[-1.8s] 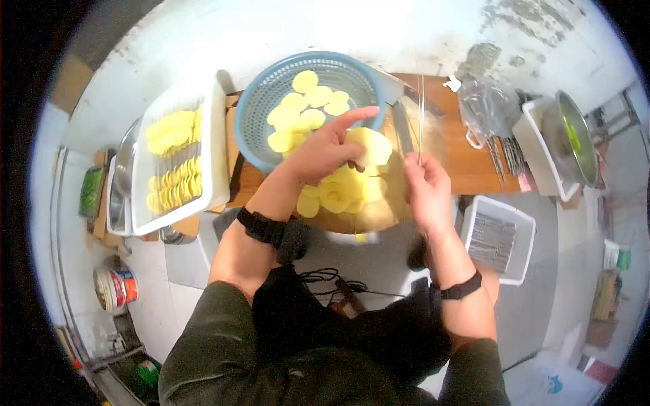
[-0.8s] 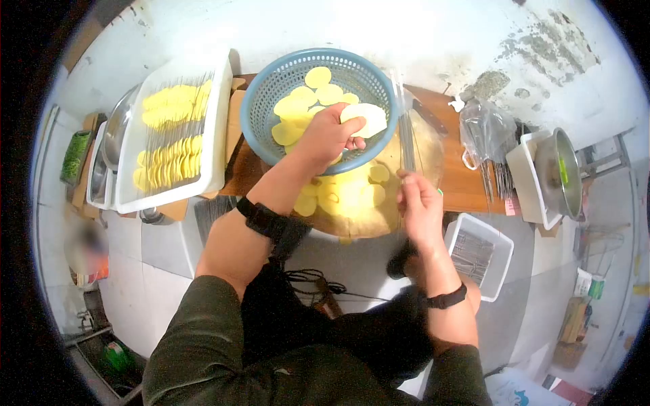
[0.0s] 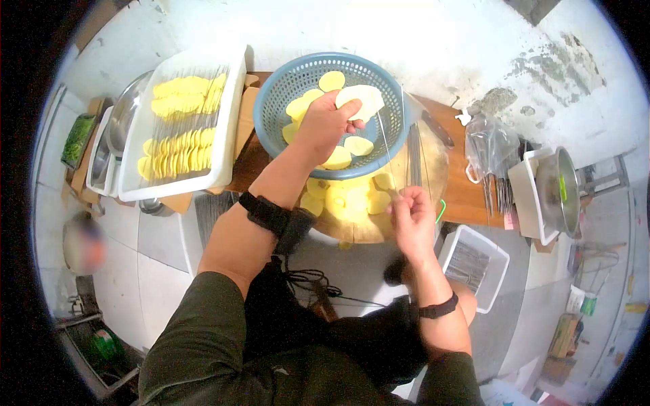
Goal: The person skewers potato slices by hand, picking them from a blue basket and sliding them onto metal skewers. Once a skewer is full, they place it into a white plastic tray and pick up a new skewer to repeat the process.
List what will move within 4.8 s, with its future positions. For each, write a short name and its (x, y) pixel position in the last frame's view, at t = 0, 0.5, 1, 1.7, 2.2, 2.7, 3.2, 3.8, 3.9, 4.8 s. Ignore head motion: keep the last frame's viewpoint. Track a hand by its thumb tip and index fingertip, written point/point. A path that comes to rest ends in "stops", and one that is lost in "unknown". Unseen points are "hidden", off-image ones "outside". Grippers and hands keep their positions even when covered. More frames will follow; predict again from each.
large oval potato slice: (360, 103) (347, 95) (346, 94) (361, 106) (363, 109) (393, 154) (443, 143) (442, 143) stops
oval potato slice: (332, 81) (332, 81) (332, 81) (332, 81) (332, 81) (332, 81) (332, 81) (337, 80) (334, 78) (339, 95)
small bunch of metal skewers: (391, 157) (379, 160) (377, 160) (381, 161) (381, 162) (405, 171) (447, 163) (445, 161) stops
left hand: (361, 101)/(364, 100) (350, 95)/(353, 93) (350, 94)/(352, 93) (361, 100)/(360, 92) (362, 101)/(361, 94) (385, 148)/(386, 140) (335, 119)/(327, 104) (343, 99)/(334, 89) (349, 101)/(340, 88) (337, 97)/(340, 86)
right hand: (397, 195)/(398, 192) (393, 201)/(391, 196) (389, 203)/(387, 199) (387, 201)/(384, 198) (384, 204)/(382, 201) (403, 192)/(398, 191) (444, 184)/(439, 181) stops

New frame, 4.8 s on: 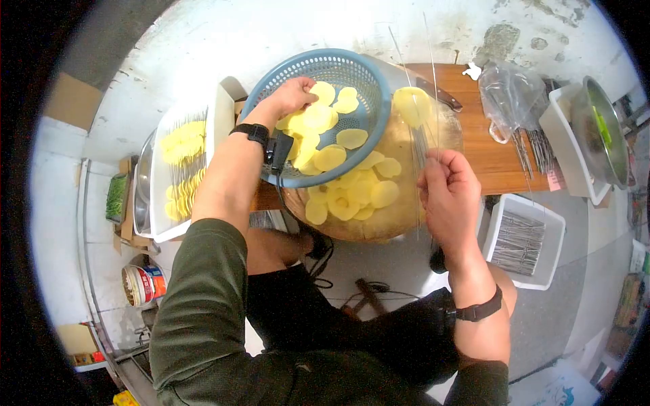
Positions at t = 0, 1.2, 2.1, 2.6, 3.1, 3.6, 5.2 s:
large oval potato slice: (411, 106) (371, 132) (347, 154) (343, 161) (344, 160) (342, 159) (335, 149)
oval potato slice: (320, 93) (279, 90) (283, 105) (278, 107) (281, 108) (295, 110) (302, 118)
small bunch of metal skewers: (421, 127) (385, 145) (351, 153) (345, 154) stops
left hand: (315, 97)/(316, 84) (281, 93)/(287, 85) (286, 104)/(295, 98) (282, 103)/(292, 97) (285, 106)/(294, 98) (298, 105)/(299, 94) (311, 115)/(320, 107)
right hand: (428, 160)/(425, 155) (395, 179)/(392, 175) (374, 191)/(371, 190) (371, 198)/(368, 194) (369, 199)/(366, 196) (365, 196)/(362, 194) (359, 185)/(356, 184)

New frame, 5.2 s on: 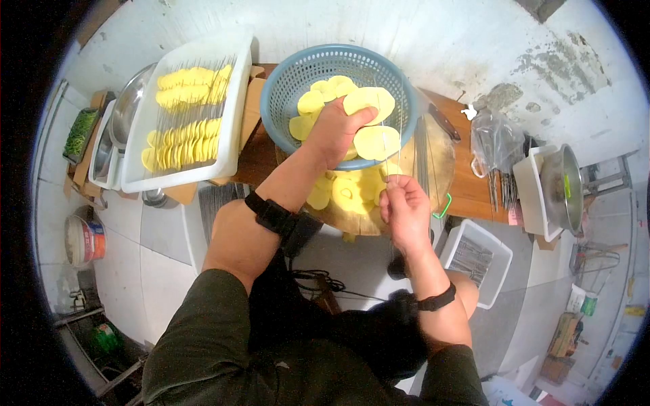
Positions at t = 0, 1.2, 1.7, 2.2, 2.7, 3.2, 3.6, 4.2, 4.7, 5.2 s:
large oval potato slice: (377, 143) (374, 137) (374, 137) (375, 138) (384, 134) (376, 119) (356, 101) (351, 96) (358, 98) (363, 105)
oval potato slice: (370, 106) (365, 100) (366, 100) (367, 101) (376, 102) (361, 88) (339, 70) (335, 65) (342, 65) (349, 73)
small bunch of metal skewers: (385, 152) (382, 146) (381, 147) (384, 147) (386, 140) (378, 132) (362, 120) (356, 120) (360, 120) (364, 124)
left hand: (376, 106)/(382, 103) (374, 106)/(382, 97) (374, 108)/(383, 99) (374, 109)/(382, 104) (382, 117)/(381, 122) (365, 102)/(373, 98) (347, 83)/(352, 76) (343, 78)/(348, 70) (348, 81)/(351, 72) (356, 87)/(358, 77)
right hand: (390, 180)/(386, 178) (388, 174)/(383, 173) (387, 173)/(381, 173) (387, 172)/(381, 172) (389, 173)/(386, 167) (395, 179)/(395, 173) (393, 202)/(394, 183) (389, 210)/(388, 193) (389, 212)/(387, 196) (385, 205)/(387, 189)

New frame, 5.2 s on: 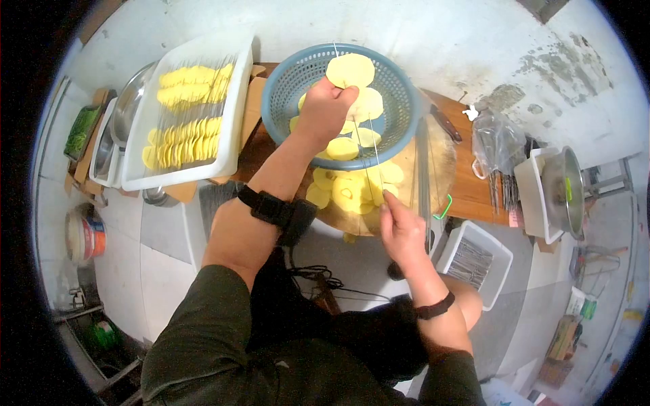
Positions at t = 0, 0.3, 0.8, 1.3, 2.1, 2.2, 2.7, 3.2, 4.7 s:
large oval potato slice: (364, 105) (362, 104) (362, 104) (367, 114) (376, 131) (372, 133) (362, 133) (359, 129) (366, 153)
oval potato slice: (350, 72) (347, 71) (346, 72) (353, 80) (366, 94) (363, 98) (354, 97) (352, 94) (368, 112)
small bunch of metal skewers: (365, 124) (363, 123) (361, 124) (366, 126) (375, 136) (371, 137) (361, 136) (359, 133) (365, 141)
left hand: (357, 87)/(359, 77) (357, 88)/(361, 78) (356, 89)/(362, 78) (364, 97)/(371, 83) (372, 107)/(378, 99) (367, 101)/(371, 90) (347, 81)/(355, 80) (345, 76)/(355, 77) (362, 93)/(366, 104)
right hand: (386, 206)/(387, 189) (381, 204)/(384, 187) (380, 203)/(382, 186) (386, 200)/(386, 184) (391, 195)/(390, 181) (390, 194)/(390, 179) (381, 196)/(381, 180) (382, 198)/(382, 182) (380, 187)/(379, 171)

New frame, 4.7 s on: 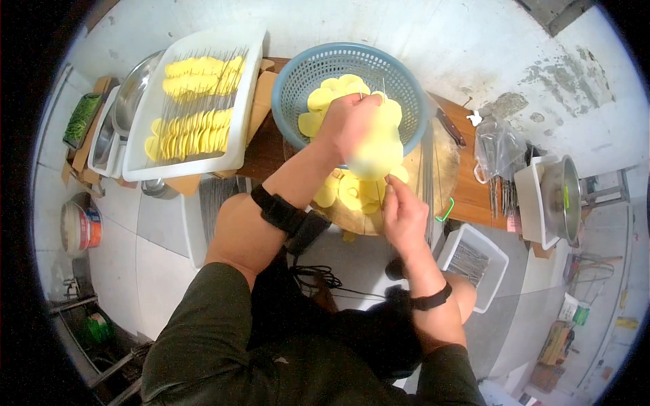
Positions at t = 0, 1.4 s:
large oval potato slice: (378, 154) (197, 54)
oval potato slice: (382, 114) (192, 36)
small bunch of metal skewers: (378, 142) (196, 56)
left hand: (377, 94)/(380, 105) (196, 46)/(191, 54)
right hand: (390, 187)/(390, 173) (404, 180)/(400, 177)

